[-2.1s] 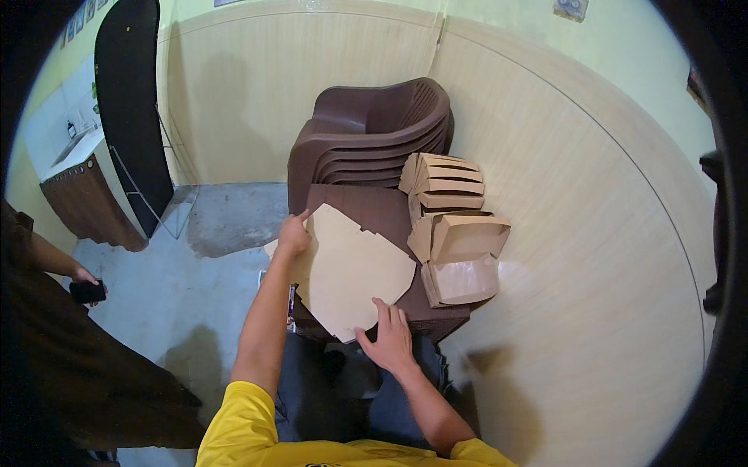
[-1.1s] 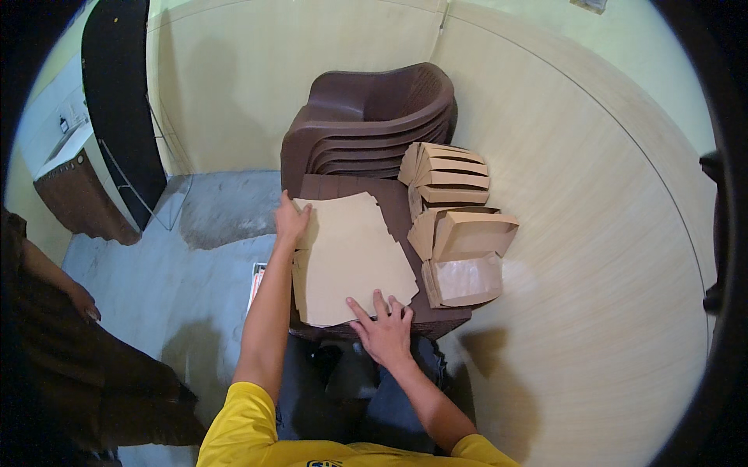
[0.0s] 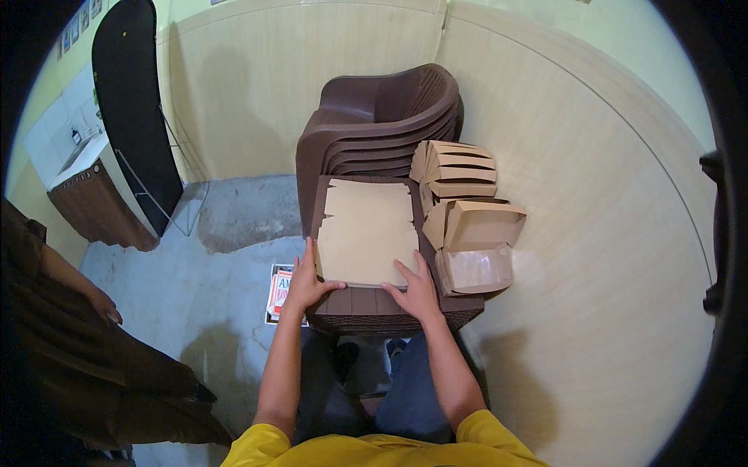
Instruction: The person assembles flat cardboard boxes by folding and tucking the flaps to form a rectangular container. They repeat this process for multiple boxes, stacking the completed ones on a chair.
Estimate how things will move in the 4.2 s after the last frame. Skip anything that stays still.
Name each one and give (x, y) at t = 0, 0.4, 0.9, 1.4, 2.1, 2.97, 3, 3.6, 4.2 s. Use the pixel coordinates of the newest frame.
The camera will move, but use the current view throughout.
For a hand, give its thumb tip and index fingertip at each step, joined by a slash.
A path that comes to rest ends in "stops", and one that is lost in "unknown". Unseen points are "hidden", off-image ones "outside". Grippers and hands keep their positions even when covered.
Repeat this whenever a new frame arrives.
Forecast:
flat die-cut cardboard box blank: (367, 233) (367, 227) (367, 224) (365, 221) (327, 242) stops
stack of flat cardboard box blanks: (367, 237) (367, 230) (372, 205) stops
left hand: (345, 285)/(309, 238) (344, 277)/(338, 255) (341, 264)/(342, 256) (339, 253)/(345, 240) (365, 269)/(369, 251) (368, 254)/(370, 239) stops
right hand: (384, 287)/(398, 260) (389, 276)/(396, 260) (396, 267)/(391, 260) (386, 244)/(395, 234) (380, 248)/(383, 235) (351, 279)/(384, 253) (351, 275)/(384, 250) (357, 241)/(388, 222) (353, 271)/(385, 246)

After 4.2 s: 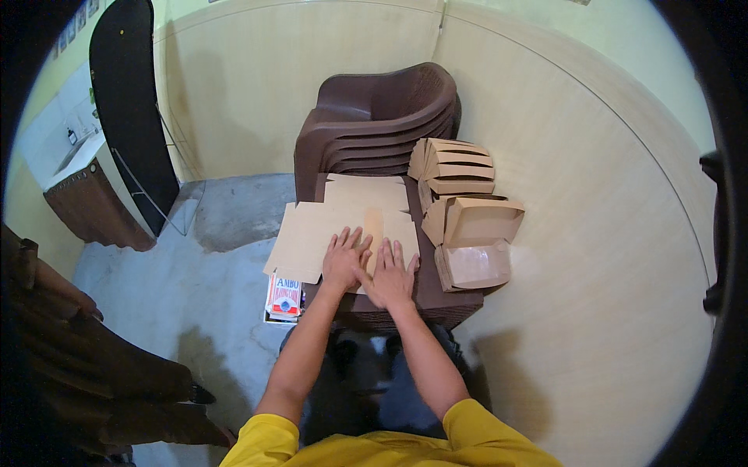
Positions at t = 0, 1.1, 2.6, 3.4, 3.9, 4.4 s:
left hand: (368, 254)/(369, 237) (386, 284)/(380, 260) (387, 259)/(384, 251) (382, 250)/(381, 243) (378, 265)/(374, 255) (379, 251)/(379, 231)
right hand: (352, 269)/(384, 244) (394, 276)/(393, 258) (391, 261)/(400, 242) (401, 260)/(409, 240) (393, 243)/(402, 227) (395, 246)/(390, 234)

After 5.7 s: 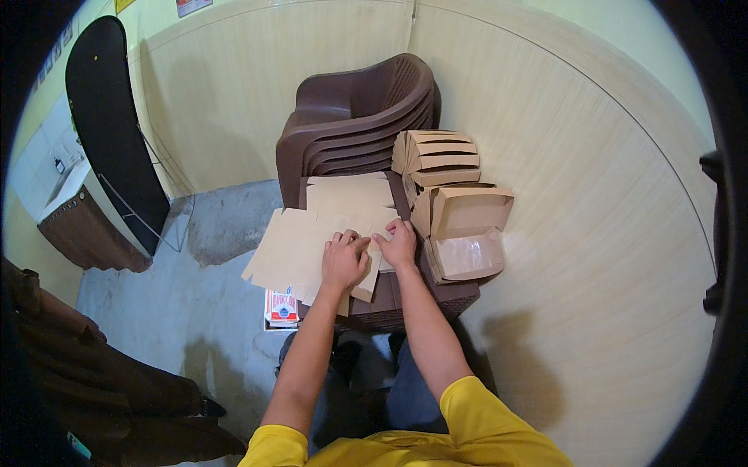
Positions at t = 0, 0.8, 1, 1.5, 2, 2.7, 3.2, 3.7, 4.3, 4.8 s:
flat die-cut cardboard box blank: (311, 255) (313, 252) (317, 253) (320, 249) (315, 258) (330, 258) (345, 245) (331, 245) stops
left hand: (365, 253)/(367, 240) (350, 248)/(354, 239) (324, 263)/(322, 253) (363, 294)/(353, 290) (351, 275)/(347, 262) (333, 264)/(335, 256) (357, 252)/(360, 232) (318, 245)/(319, 234) (346, 242)/(346, 224) (344, 248)/(347, 227)
right hand: (380, 233)/(387, 228) (378, 239)/(382, 236) (375, 234)/(384, 238) (377, 223)/(387, 233) (355, 255)/(362, 238) (377, 242)/(385, 225) (392, 217)/(384, 217) (349, 250)/(346, 240) (346, 274)/(359, 245) (336, 230)/(359, 217)

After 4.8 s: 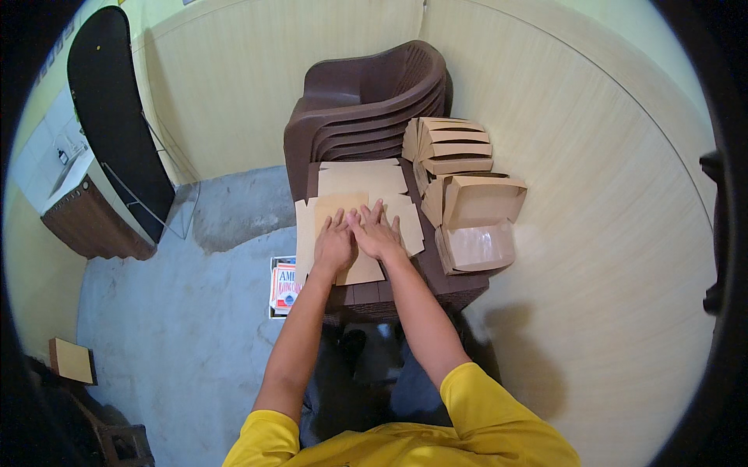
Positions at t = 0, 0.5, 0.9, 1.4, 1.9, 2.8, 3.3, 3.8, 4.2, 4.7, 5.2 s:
flat die-cut cardboard box blank: (338, 236) (337, 237) (337, 236) (338, 236) (340, 234) (342, 230) (346, 212) (343, 214) (340, 221) (340, 238) (342, 230)
left hand: (353, 236)/(356, 215) (355, 232)/(356, 214) (356, 236)/(357, 215) (354, 236)/(355, 213) (308, 240)/(296, 232) (347, 286)/(348, 276) (330, 241)/(286, 212) (317, 237)/(310, 232) (317, 241)/(299, 220) (369, 248)/(364, 228) (362, 231)/(359, 212)
right hand: (345, 217)/(368, 204) (350, 276)/(378, 242) (348, 235)/(374, 216) (349, 238)/(373, 209) (351, 271)/(372, 226) (383, 239)/(373, 233) (371, 238)/(374, 225) (376, 227)/(380, 223) (374, 224)/(390, 214) (372, 227)/(389, 214) (369, 230)/(385, 225)

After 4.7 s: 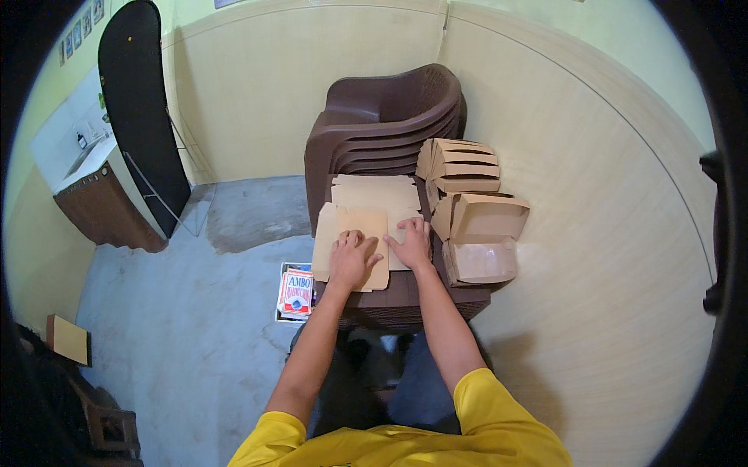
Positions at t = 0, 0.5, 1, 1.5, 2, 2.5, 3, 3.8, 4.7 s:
flat die-cut cardboard box blank: (353, 246) (355, 239) (356, 239) (356, 239) (354, 238) (363, 231) (366, 232) (356, 236) (346, 247)
left hand: (380, 257)/(376, 238) (374, 241)/(372, 223) (374, 244)/(373, 225) (376, 242)/(372, 223) (345, 234)/(324, 228) (381, 233)/(386, 235) (387, 277)/(374, 250) (393, 264)/(387, 251) (389, 239)/(393, 228)
right hand: (383, 238)/(400, 227) (381, 241)/(396, 237) (377, 214)/(396, 213) (389, 208)/(393, 215) (379, 264)/(388, 245) (388, 238)/(391, 231) (407, 246)/(430, 226) (408, 244)/(415, 237) (388, 265)/(398, 234)

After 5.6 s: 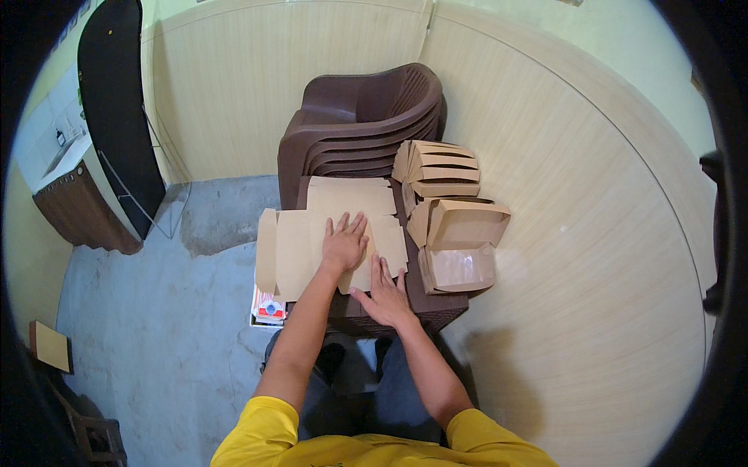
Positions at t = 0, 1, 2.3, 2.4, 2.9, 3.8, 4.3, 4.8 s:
flat die-cut cardboard box blank: (320, 251) (316, 251) (317, 255) (319, 252) (318, 253) (312, 242) stops
left hand: (366, 238)/(364, 217) (366, 243)/(364, 220) (364, 248)/(364, 224) (364, 242)/(362, 219) (362, 245)/(361, 219) (347, 247)/(349, 234) (365, 250)/(361, 248) (363, 252)/(363, 249)
right hand: (352, 287)/(379, 254) (349, 257)/(377, 231) (348, 265)/(374, 241) (352, 292)/(379, 263) (351, 229)/(372, 214) (369, 270)/(369, 258) (370, 256)/(375, 251) (366, 257)/(376, 249)

